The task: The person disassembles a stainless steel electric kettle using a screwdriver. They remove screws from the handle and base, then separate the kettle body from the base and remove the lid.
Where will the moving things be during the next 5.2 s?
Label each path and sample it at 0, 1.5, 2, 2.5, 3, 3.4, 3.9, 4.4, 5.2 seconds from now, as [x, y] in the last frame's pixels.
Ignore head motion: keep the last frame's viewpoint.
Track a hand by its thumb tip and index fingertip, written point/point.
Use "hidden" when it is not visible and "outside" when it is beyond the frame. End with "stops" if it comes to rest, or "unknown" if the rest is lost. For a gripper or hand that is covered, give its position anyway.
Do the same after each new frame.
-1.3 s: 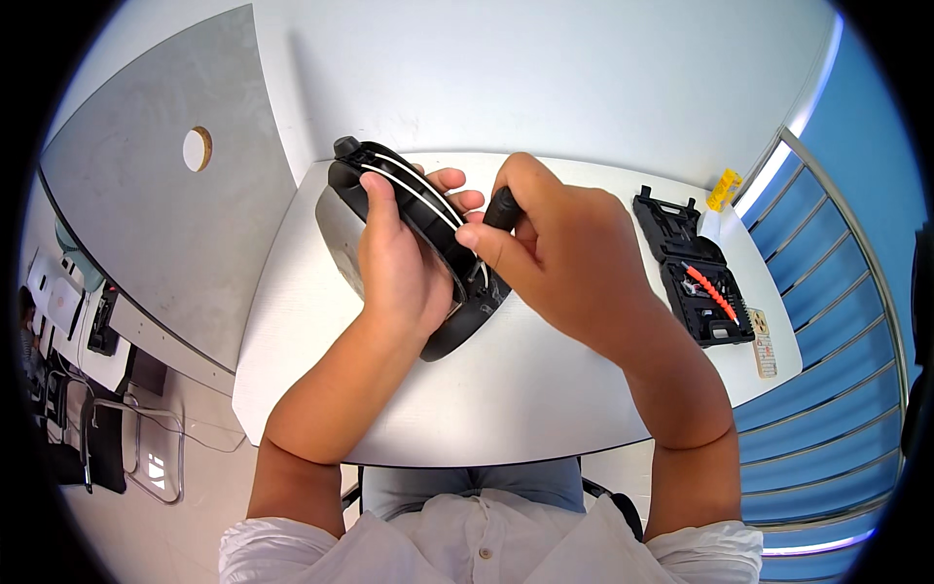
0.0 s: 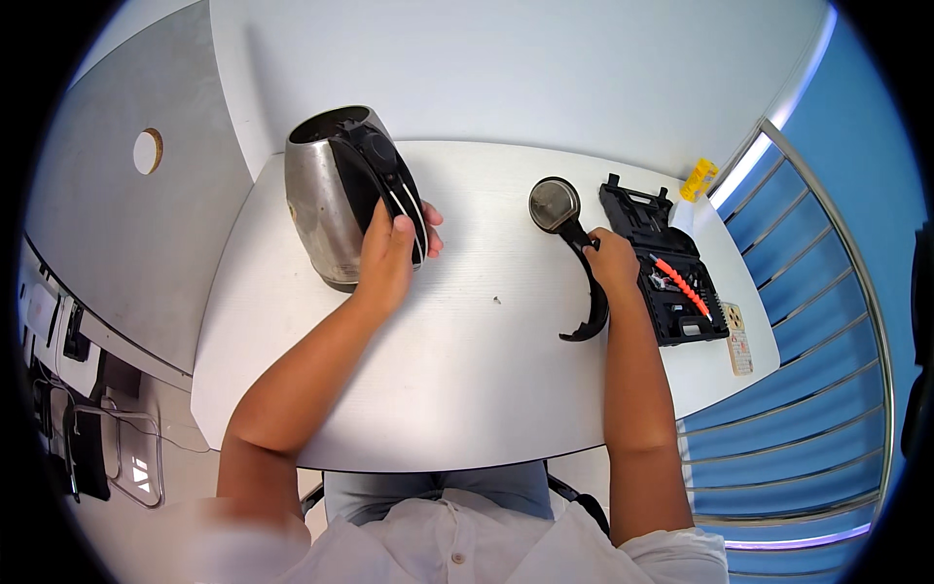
black-handled screwdriver: hidden hidden hidden hidden [541, 291] [515, 321] [513, 322] [511, 323] [500, 322]
black kettle lid with curved handle: [572, 237] [471, 297] [488, 285] [461, 286] [431, 278] [435, 282] [435, 282] [434, 281] [427, 284]
round metal lid cover: [552, 203] [429, 268] [475, 317] [442, 328] [434, 319] [437, 324] [436, 324] stops
left hand: [399, 214]/[422, 206] [383, 264]/[409, 246] [418, 280]/[451, 284] [400, 272]/[470, 291] [395, 274]/[454, 277] [397, 276]/[454, 282] [396, 277]/[453, 284] [394, 277]/[453, 283] [397, 278]/[445, 293]
right hand: [586, 248]/[593, 238] [498, 305]/[492, 297] [504, 264]/[492, 267] [480, 247]/[458, 229] [562, 297]/[563, 269] [534, 330]/[542, 310] [534, 329]/[538, 312] [533, 332]/[536, 315] [518, 329]/[519, 308]

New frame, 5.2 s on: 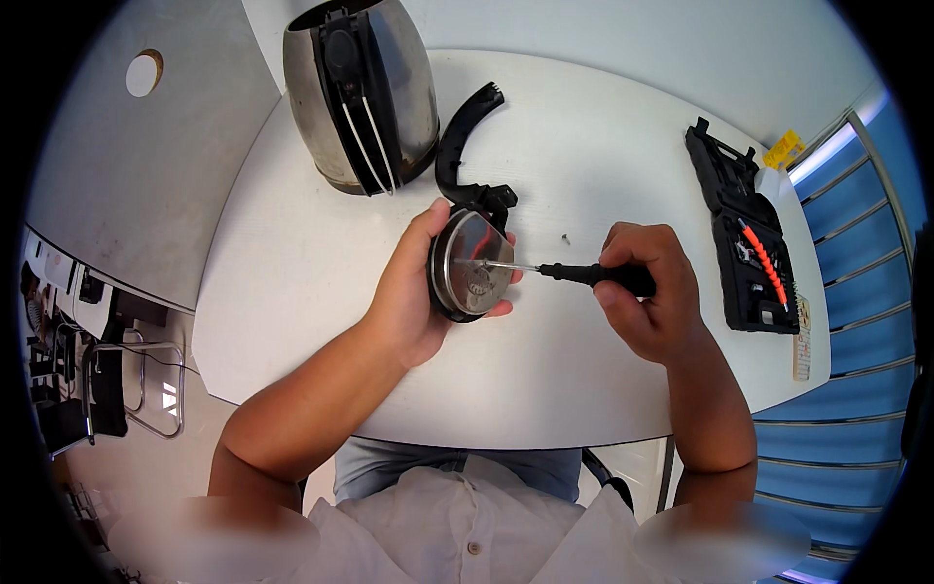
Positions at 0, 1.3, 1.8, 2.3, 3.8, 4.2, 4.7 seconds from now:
black-handled screwdriver: [575, 273] [565, 274] [555, 282] [548, 282] [557, 281] [549, 285] [559, 280]
left hand: [438, 197]/[502, 223] [450, 205]/[491, 219] [447, 203]/[481, 198] [443, 201]/[480, 206] [450, 201]/[478, 197] [454, 205]/[479, 207] [451, 204]/[484, 200]
right hand: [597, 286]/[605, 258] [577, 287]/[609, 288] [566, 296]/[574, 303] [567, 296]/[578, 291] [576, 301]/[589, 294] [561, 301]/[578, 298] [580, 285]/[594, 291]

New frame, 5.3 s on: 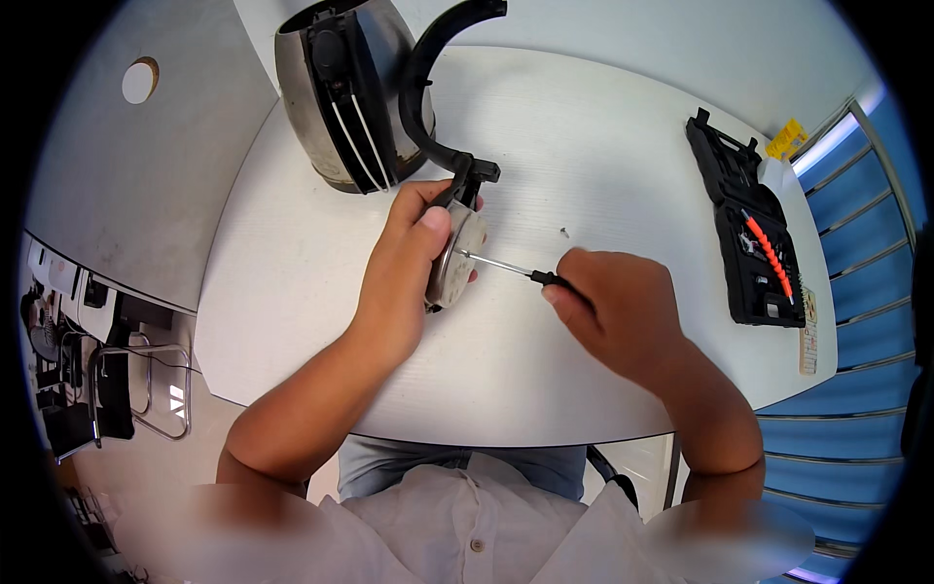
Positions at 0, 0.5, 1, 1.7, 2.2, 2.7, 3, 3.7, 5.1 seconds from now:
small screw: hidden hidden hidden [471, 252] [465, 245] [469, 248] [476, 259] hidden [533, 358]
left hand: [436, 199]/[465, 193] [439, 202]/[470, 189] [442, 205]/[470, 196] [439, 210]/[459, 183] [428, 194]/[461, 184] [437, 207]/[455, 182] [459, 218]/[463, 190] unknown
right hand: [551, 292]/[576, 296] [561, 291]/[582, 288] [566, 290]/[578, 287] [571, 278]/[579, 279] [561, 286]/[570, 278] [555, 286]/[571, 280] [564, 286]/[577, 287] [563, 277]/[575, 266] [548, 276]/[561, 268]

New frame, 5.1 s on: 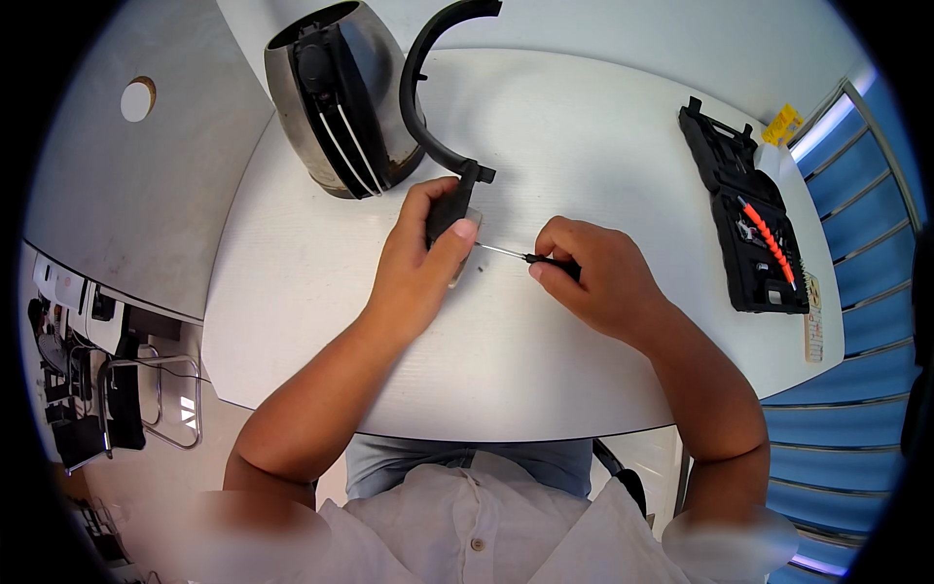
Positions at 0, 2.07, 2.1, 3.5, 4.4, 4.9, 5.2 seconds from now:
black-handled screwdriver: [536, 260] [605, 205] stops
black kettle lid with curved handle: [457, 197] [466, 195] [469, 197] [498, 221] [490, 230] [490, 226] [486, 222]
round metal lid cover: [467, 245] [480, 255] [484, 258] [499, 289] [510, 281] stops
left hand: [475, 220]/[457, 189] [404, 191]/[505, 193] [412, 195]/[507, 198] [455, 279]/[509, 201] [473, 312]/[490, 197] [462, 272]/[501, 197] [448, 243]/[487, 190]
right hand: [541, 271]/[554, 263] [555, 238]/[566, 171] [531, 272]/[543, 183] [492, 321]/[512, 254] [494, 330]/[520, 228] [497, 323]/[526, 225] [501, 315]/[534, 222]

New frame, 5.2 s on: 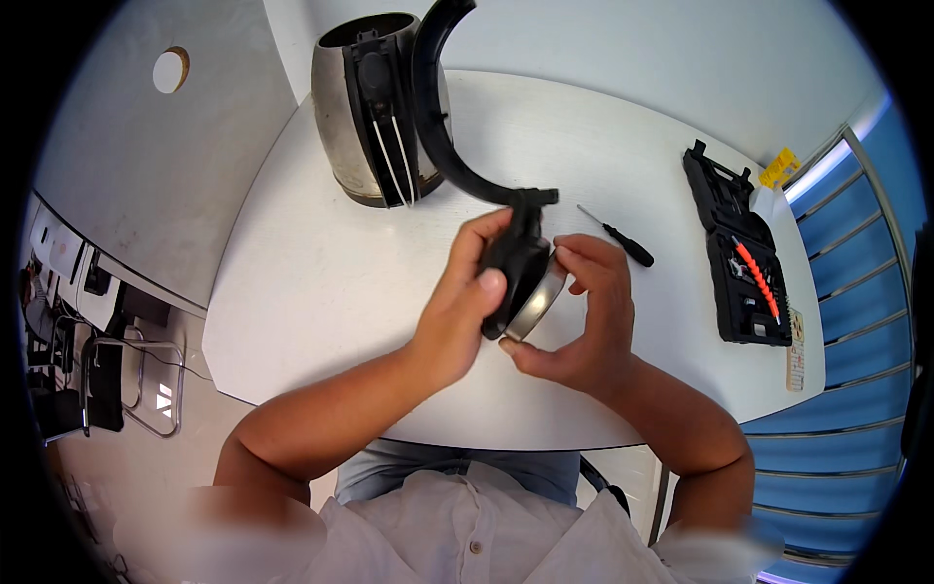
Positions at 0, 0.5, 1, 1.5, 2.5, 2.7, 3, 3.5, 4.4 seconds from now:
black kettle lid with curved handle: [518, 245] [499, 236] [499, 239] [487, 233] [490, 232] [505, 236] [503, 230] [506, 226] [494, 226]
round metal lid cover: [537, 301] [511, 317] [511, 328] [603, 234] [601, 211] [608, 210] [605, 213] [588, 229] [578, 274]
left hand: [490, 261]/[516, 215] [449, 221]/[508, 209] [436, 221]/[512, 219] [419, 203]/[505, 207] [422, 207]/[508, 206] [520, 288]/[502, 212] [527, 300]/[487, 196] [527, 289]/[470, 180] [432, 196]/[510, 211]
right hand: [517, 330]/[561, 250] [524, 316]/[528, 270] [518, 312]/[530, 277] [643, 209]/[611, 220] [631, 208]/[618, 203] [640, 207]/[626, 203] [635, 210]/[622, 205] [619, 223]/[609, 212] [596, 290]/[609, 267]

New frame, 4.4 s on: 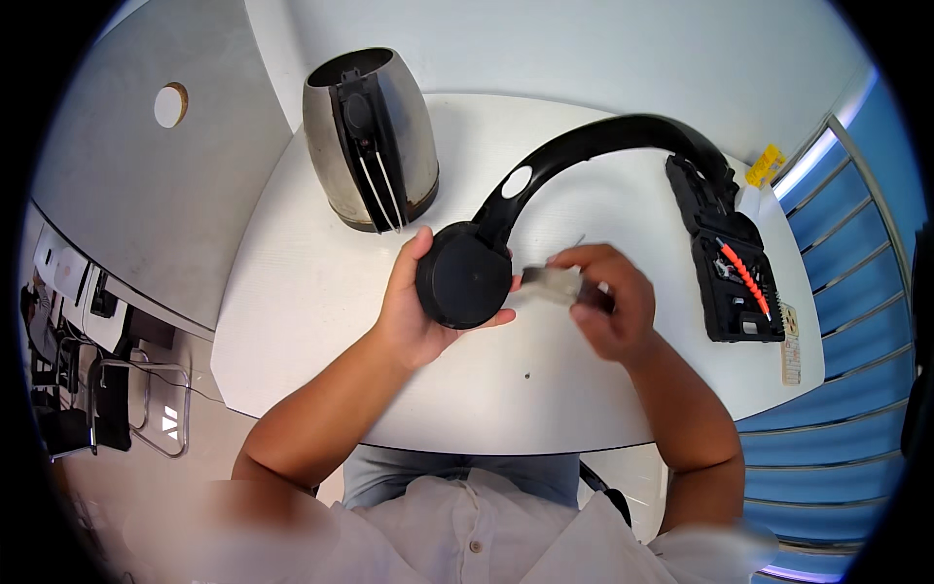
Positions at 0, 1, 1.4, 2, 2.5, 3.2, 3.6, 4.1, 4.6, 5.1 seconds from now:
black kettle lid with curved handle: [479, 245] [487, 263] [490, 251] [486, 242] [520, 255] [529, 266] [528, 266] [532, 263] [526, 261] [516, 255]
left hand: [420, 221]/[494, 230] [426, 236]/[501, 237] [439, 240]/[499, 231] [463, 267]/[492, 228] [488, 285]/[506, 231] [509, 305]/[518, 247] [510, 300]/[517, 247] [513, 302]/[520, 243] [507, 289]/[512, 240] [482, 275]/[505, 233]
right hand: [577, 300]/[587, 277] [580, 304]/[580, 289] [587, 294]/[573, 280] [589, 294]/[584, 282] [577, 293]/[572, 286] [561, 292]/[558, 283] [556, 291]/[558, 284] [555, 287]/[558, 282] [552, 294]/[557, 286] [559, 299]/[560, 292]

